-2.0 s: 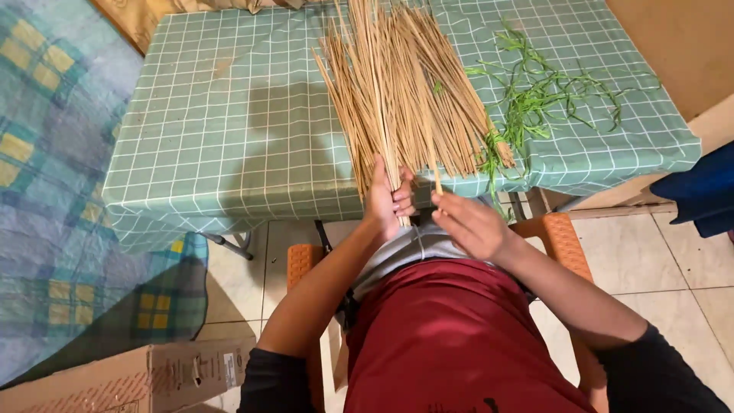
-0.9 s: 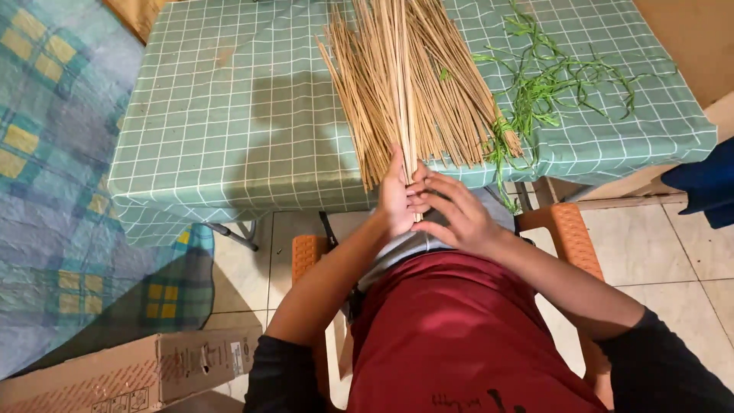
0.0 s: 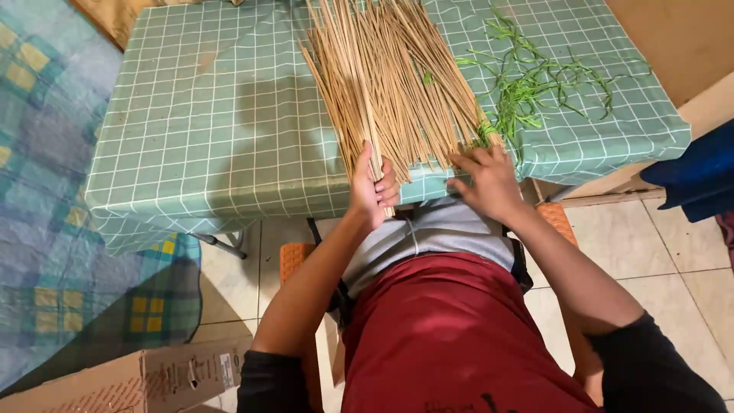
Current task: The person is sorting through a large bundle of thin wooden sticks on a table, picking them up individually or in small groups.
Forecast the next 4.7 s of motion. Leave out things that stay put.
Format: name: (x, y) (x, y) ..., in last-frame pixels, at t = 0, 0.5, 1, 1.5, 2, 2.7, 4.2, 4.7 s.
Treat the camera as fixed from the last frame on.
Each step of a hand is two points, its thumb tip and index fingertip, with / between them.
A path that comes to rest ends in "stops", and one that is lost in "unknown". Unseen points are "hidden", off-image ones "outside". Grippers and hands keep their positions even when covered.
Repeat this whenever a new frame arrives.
bundle of thin wooden sticks: (366, 106) (367, 105) (377, 99) (379, 102) (391, 106) (346, 95) (391, 103) (389, 105)
left hand: (364, 144)/(386, 173) (365, 145)/(390, 172) (395, 152)/(405, 167) (393, 154)/(403, 181) (377, 151)/(401, 186) (368, 138)/(369, 165) (407, 162)/(414, 176) (404, 156)/(402, 194)
right hand: (452, 182)/(452, 160) (449, 173)/(451, 174) (413, 227)/(415, 230) (410, 223)/(415, 224) (400, 227)/(408, 194) (439, 192)/(413, 159) (408, 251)/(404, 245) (403, 242)/(401, 236)

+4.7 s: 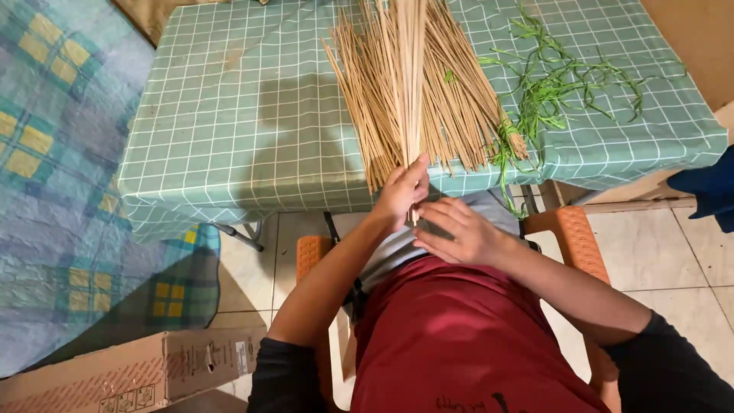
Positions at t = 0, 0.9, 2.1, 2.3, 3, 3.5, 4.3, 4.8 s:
bundle of thin wooden sticks: (411, 103) (386, 102) (398, 87) (398, 83) (410, 77) (393, 85) (389, 85) (386, 89)
left hand: (423, 154)/(420, 192) (380, 140)/(402, 174) (390, 144)/(408, 178) (391, 146)/(409, 179) (432, 158)/(428, 179) (395, 147)/(419, 173) (382, 143)/(407, 171) (380, 144)/(406, 172)
right hand: (419, 239)/(418, 234) (436, 194)/(441, 165) (441, 183)/(440, 179) (450, 186)/(453, 185) (426, 220)/(424, 223) (428, 221)/(415, 210) (433, 183)/(429, 178) (451, 176)/(448, 173)

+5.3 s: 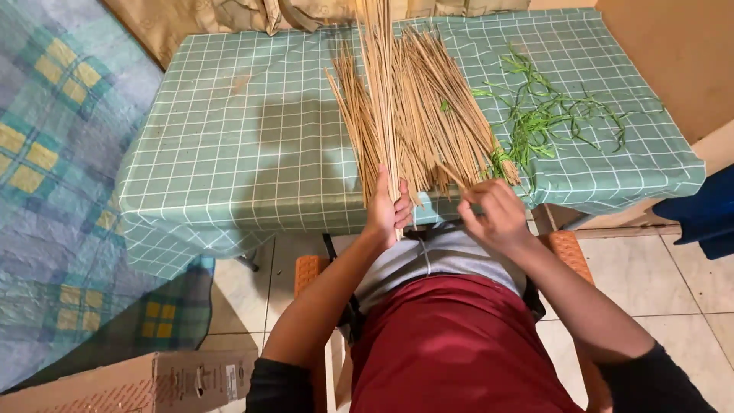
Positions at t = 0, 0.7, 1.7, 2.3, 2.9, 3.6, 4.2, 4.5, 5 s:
bundle of thin wooden sticks: (383, 117) (395, 128) (414, 134) (383, 129) (388, 123) (400, 128) stops
thin wooden stick: (434, 161) (410, 172) hidden hidden hidden hidden hidden hidden hidden
left hand: (378, 166)/(404, 191) (411, 177)/(421, 195) (403, 175)/(427, 203) (377, 163)/(402, 189) (386, 168)/(412, 192) (423, 181)/(422, 201) (409, 171)/(418, 193) (398, 172)/(418, 196) (401, 173)/(418, 195)
right hand: (466, 197)/(467, 199) (421, 254)/(420, 252) (412, 253)/(419, 235) (449, 207)/(439, 192) (463, 209)/(462, 208) (420, 253)/(413, 246) (441, 226)/(436, 220) (443, 227)/(430, 191) (447, 203)/(432, 186)

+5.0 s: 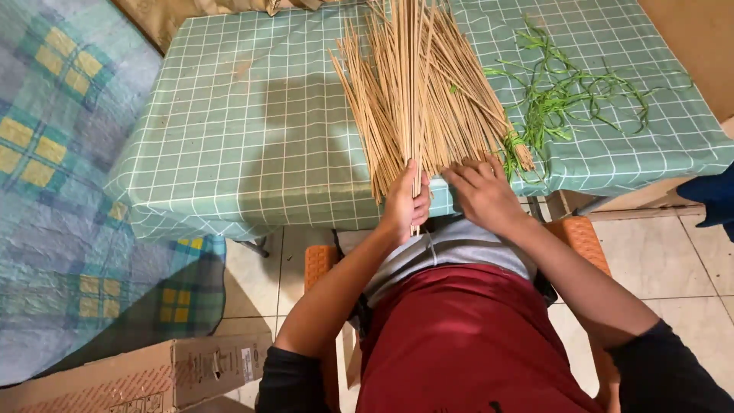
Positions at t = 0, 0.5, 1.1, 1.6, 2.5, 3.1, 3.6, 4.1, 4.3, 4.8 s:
bundle of thin wooden sticks: (411, 115) (414, 115) (414, 115) (404, 112) (407, 117) (378, 114) (382, 114) stops
thin wooden stick: hidden hidden hidden hidden hidden hidden (416, 153) (416, 151) (421, 155) (431, 144)
left hand: (410, 160)/(428, 182) (412, 162)/(428, 184) (412, 161)/(428, 183) (399, 160)/(423, 179) (389, 157)/(426, 187) (372, 149)/(403, 176) (379, 152)/(407, 175) (382, 153)/(411, 175) (382, 153)/(410, 175) (388, 156)/(415, 172)
right hand: (457, 189)/(442, 173) (450, 190)/(437, 175) (453, 183)/(450, 181) (457, 205)/(457, 204) (426, 232)/(434, 208) (437, 191)/(432, 190) (464, 180)/(462, 183) (458, 181)/(456, 183) (461, 177)/(455, 169) (455, 221)/(436, 215)

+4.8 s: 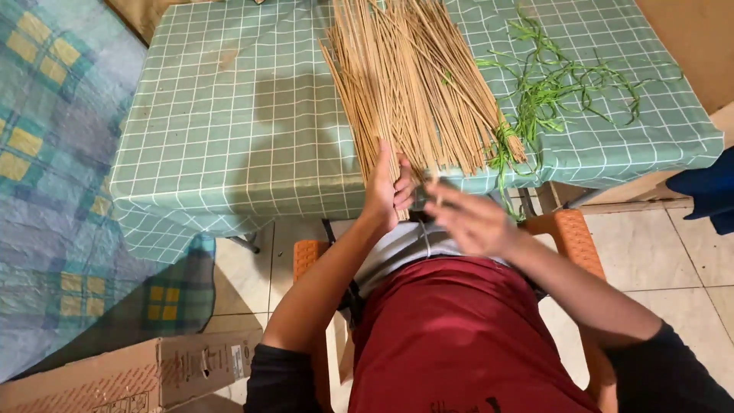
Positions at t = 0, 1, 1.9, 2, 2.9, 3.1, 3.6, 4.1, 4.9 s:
bundle of thin wooden sticks: (376, 106) (400, 108) (369, 103) (371, 103) (388, 106) (389, 102) (395, 95) (397, 91) (397, 101)
left hand: (379, 148)/(406, 165) (388, 150)/(417, 184) (366, 140)/(390, 171) (363, 140)/(392, 170) (381, 144)/(407, 177) (382, 146)/(411, 178) (392, 147)/(413, 181) (394, 148)/(410, 181) (432, 163)/(397, 170)
right hand: (447, 214)/(428, 208) (416, 231)/(423, 211) (449, 208)/(434, 198) (455, 206)/(443, 199) (408, 261)/(393, 243) (406, 250)/(398, 243) (437, 203)/(429, 189) (462, 179)/(456, 178) (425, 225)/(420, 231)

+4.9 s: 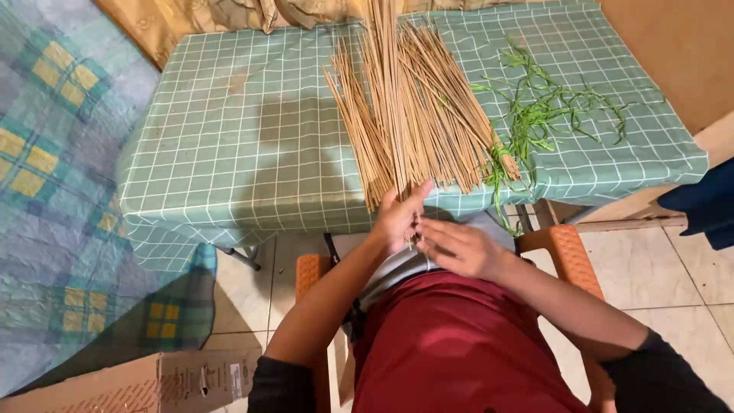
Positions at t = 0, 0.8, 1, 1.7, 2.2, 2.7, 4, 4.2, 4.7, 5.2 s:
bundle of thin wooden sticks: (396, 124) (387, 127) (402, 131) (373, 128) (375, 129) (380, 130) (409, 133) (397, 134) (390, 132) (387, 131)
thin wooden stick: hidden hidden hidden hidden (405, 161) (445, 166) hidden hidden hidden hidden
left hand: (429, 182)/(397, 188) (383, 164)/(407, 198) (392, 166)/(416, 201) (370, 157)/(393, 187) (370, 159)/(393, 187) (379, 163)/(401, 188) (415, 174)/(417, 210) (404, 171)/(411, 202) (401, 169)/(409, 197) (398, 169)/(406, 196)
right hand: (424, 240)/(419, 246) (408, 265)/(400, 254) (409, 251)/(409, 237) (419, 212)/(413, 197) (438, 203)/(438, 199) (443, 236)/(447, 240) (439, 222)/(450, 225) (467, 204)/(457, 180) (457, 199)/(458, 195) (468, 208)/(470, 207)

